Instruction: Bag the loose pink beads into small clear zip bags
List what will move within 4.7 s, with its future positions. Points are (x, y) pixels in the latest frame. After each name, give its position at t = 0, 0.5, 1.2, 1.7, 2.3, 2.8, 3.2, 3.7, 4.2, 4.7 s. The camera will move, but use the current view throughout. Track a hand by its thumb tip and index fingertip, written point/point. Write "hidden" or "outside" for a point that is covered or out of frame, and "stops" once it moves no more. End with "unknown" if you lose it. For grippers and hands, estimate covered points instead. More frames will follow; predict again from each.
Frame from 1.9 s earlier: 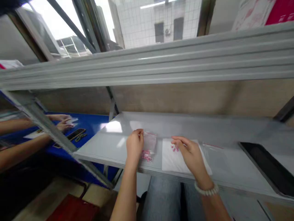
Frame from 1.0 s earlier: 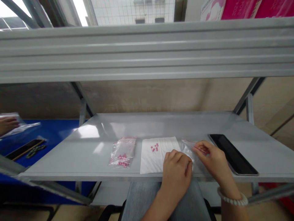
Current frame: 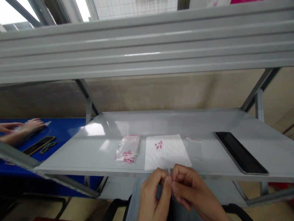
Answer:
small clear zip bag: (170, 174) (167, 174) (164, 183) (159, 170) stops
small pink beads: (158, 147) (158, 147) (158, 147) (158, 147) (158, 147) (157, 153) (156, 160) hidden hidden hidden
left hand: (168, 177)/(170, 192) (164, 180)/(167, 192) (176, 197)/(167, 169) (169, 172)/(158, 163) (165, 168)/(157, 161) (165, 168)/(157, 162) (164, 167)/(157, 160) stops
right hand: (168, 183)/(175, 189) (169, 178)/(175, 190) (172, 179)/(177, 185) (167, 148)/(166, 150) (160, 156)/(160, 161) (161, 148)/(155, 149) (158, 155)/(159, 160) (160, 147)/(157, 148) (161, 144)/(162, 149) (164, 146)/(160, 147)

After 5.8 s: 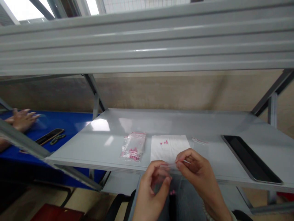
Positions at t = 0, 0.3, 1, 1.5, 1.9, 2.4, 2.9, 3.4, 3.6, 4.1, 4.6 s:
small clear zip bag: (172, 177) (170, 175) (168, 180) (155, 179) (136, 162) (136, 142) stops
small clear zip bag: (201, 148) (201, 148) (201, 148) (201, 148) (201, 148) (201, 148) (204, 150) (185, 156) (179, 156) (176, 159) (177, 165)
small pink beads: (173, 192) (169, 183) (167, 190) (155, 188) (136, 176) (134, 150) stops
left hand: (169, 176)/(168, 167) (163, 170)/(165, 173) (163, 170)/(166, 174) (149, 168)/(151, 171) (128, 147)/(130, 149) (131, 129)/(131, 125) (206, 168)/(206, 169) (188, 165)/(187, 172) (182, 164)/(176, 174) (174, 162)/(175, 178) (175, 165)/(173, 182)
right hand: (177, 162)/(179, 163) (176, 169)/(176, 169) (168, 171)/(168, 175) (160, 168)/(160, 172) (145, 145)/(143, 149) (194, 141)/(189, 139) (206, 145)/(204, 147) (186, 163)/(191, 173) (181, 164)/(181, 177) (177, 168)/(176, 178) (173, 177)/(179, 179)

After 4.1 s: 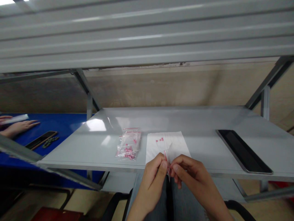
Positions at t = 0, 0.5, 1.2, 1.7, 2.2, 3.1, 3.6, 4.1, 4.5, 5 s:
small clear zip bag: (168, 157) (170, 163) (169, 165) (168, 167) (166, 167) (161, 168) (159, 169) (156, 164) stops
left hand: (168, 159)/(170, 175) (170, 163)/(168, 179) (167, 170)/(166, 180) (166, 170)/(165, 180) (160, 170)/(156, 184) (166, 172)/(165, 158) (166, 171)/(163, 158) (164, 165)/(158, 158) (163, 163)/(157, 158) (162, 163)/(157, 158)
right hand: (171, 165)/(170, 175) (167, 174)/(174, 176) (170, 170)/(170, 179) (168, 171)/(172, 184) (176, 172)/(185, 183) (166, 169)/(163, 176) (172, 147)/(168, 148) (164, 139)/(162, 141) (162, 144)/(159, 147) (164, 140)/(161, 143)

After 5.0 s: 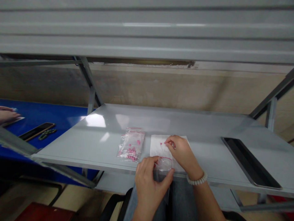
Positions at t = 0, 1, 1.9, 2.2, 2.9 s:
small clear zip bag: (164, 168) (164, 167) (164, 166) (163, 168) (173, 186)
small pink beads: (163, 144) (164, 150) hidden hidden (171, 199)
left hand: (167, 168)/(162, 162) (167, 166)/(162, 161) (168, 166)/(162, 162) (165, 170)/(161, 164) (169, 175)/(171, 185)
right hand: (168, 143)/(166, 146) (165, 147)/(168, 157) (168, 148)/(169, 161) (169, 168)/(170, 172) (177, 177)/(176, 173)

